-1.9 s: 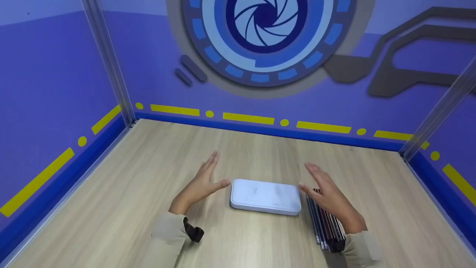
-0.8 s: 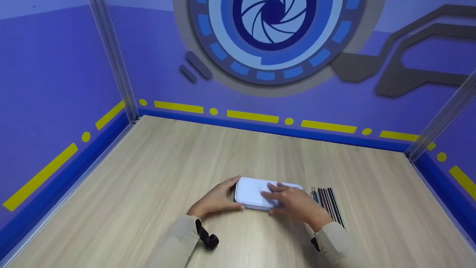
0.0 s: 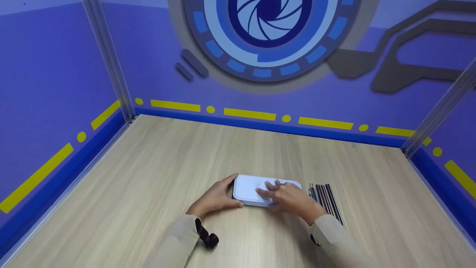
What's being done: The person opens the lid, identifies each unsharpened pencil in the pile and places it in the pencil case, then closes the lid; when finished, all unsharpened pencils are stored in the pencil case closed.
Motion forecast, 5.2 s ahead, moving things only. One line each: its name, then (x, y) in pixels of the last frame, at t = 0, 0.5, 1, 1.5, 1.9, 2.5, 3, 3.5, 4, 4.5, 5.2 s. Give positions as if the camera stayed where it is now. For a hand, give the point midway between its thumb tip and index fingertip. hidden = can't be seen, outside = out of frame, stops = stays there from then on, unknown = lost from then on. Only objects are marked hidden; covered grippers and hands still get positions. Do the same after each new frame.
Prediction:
pale blue hinged pencil case: (267, 192) (267, 192) (267, 192) (268, 192) (268, 191) (268, 188) (268, 187) (269, 185) (268, 181) stops
right hand: (265, 203) (265, 203) (268, 197) (278, 185) (291, 181) (296, 174) (296, 171) (298, 164) (303, 156) (304, 152) (300, 158)

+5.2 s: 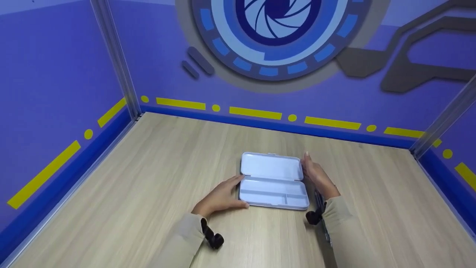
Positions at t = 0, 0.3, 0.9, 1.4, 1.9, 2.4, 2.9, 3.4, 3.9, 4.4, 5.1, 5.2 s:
dark striped pencil: hidden hidden hidden hidden (345, 217) (345, 217) (345, 217) (345, 216) (347, 214) (349, 210) (342, 201) (337, 197)
right hand: (306, 158) (305, 159) (308, 159) (318, 167) (333, 180) (341, 196) (345, 207) (344, 209) (345, 208) (345, 205) (338, 195) (334, 193)

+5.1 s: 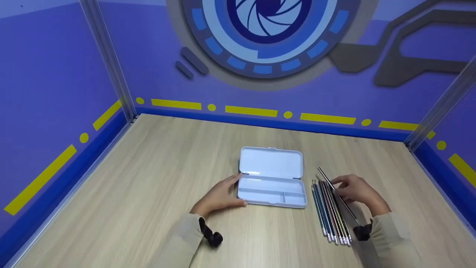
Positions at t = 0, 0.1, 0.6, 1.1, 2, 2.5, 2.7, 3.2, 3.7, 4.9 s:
dark striped pencil: (338, 196) (334, 191) (315, 180) (292, 174) (273, 179) stops
right hand: (334, 190) (331, 188) (311, 178) (288, 175) (270, 182) (269, 183) (270, 183) (273, 184) (293, 182) (337, 196)

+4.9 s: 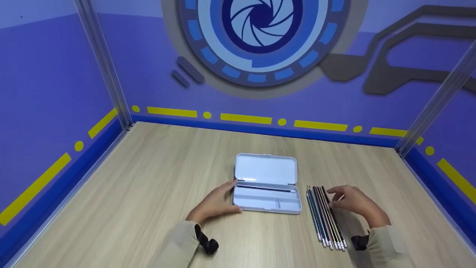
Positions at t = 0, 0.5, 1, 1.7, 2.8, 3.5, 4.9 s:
dark red striped pencil: (334, 216) (334, 216) (337, 212) (339, 210) (309, 184) (285, 179) (267, 189)
right hand: (331, 202) (333, 210) (336, 209) (336, 207) (309, 185) (285, 182) (267, 191)

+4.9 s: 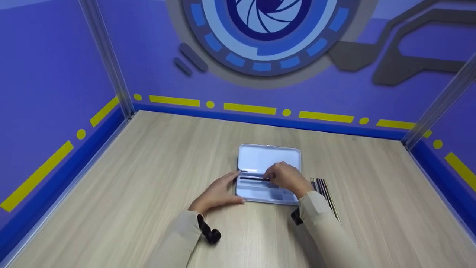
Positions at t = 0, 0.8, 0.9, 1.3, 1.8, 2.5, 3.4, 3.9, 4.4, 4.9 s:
yellow and black pencil: (334, 210) (334, 210) (334, 210) (334, 210) (334, 210) (334, 210) (334, 210) (336, 208) (338, 206) (335, 198)
right hand: (270, 182) (271, 183) (272, 182) (281, 182) (300, 183) (321, 189) (335, 205) (335, 203) (336, 202) (333, 196)

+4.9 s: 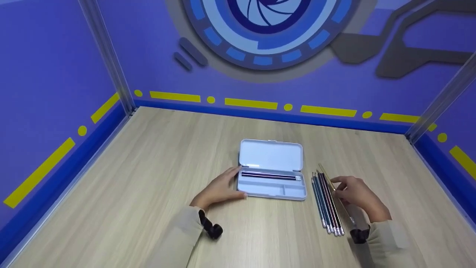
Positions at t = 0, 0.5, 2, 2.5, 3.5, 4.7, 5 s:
yellow and black pencil: (337, 193) (324, 180) (280, 170) (274, 173) (271, 178) stops
right hand: (336, 190) (322, 180) (278, 172) (275, 177) (281, 178) (319, 183) (326, 188)

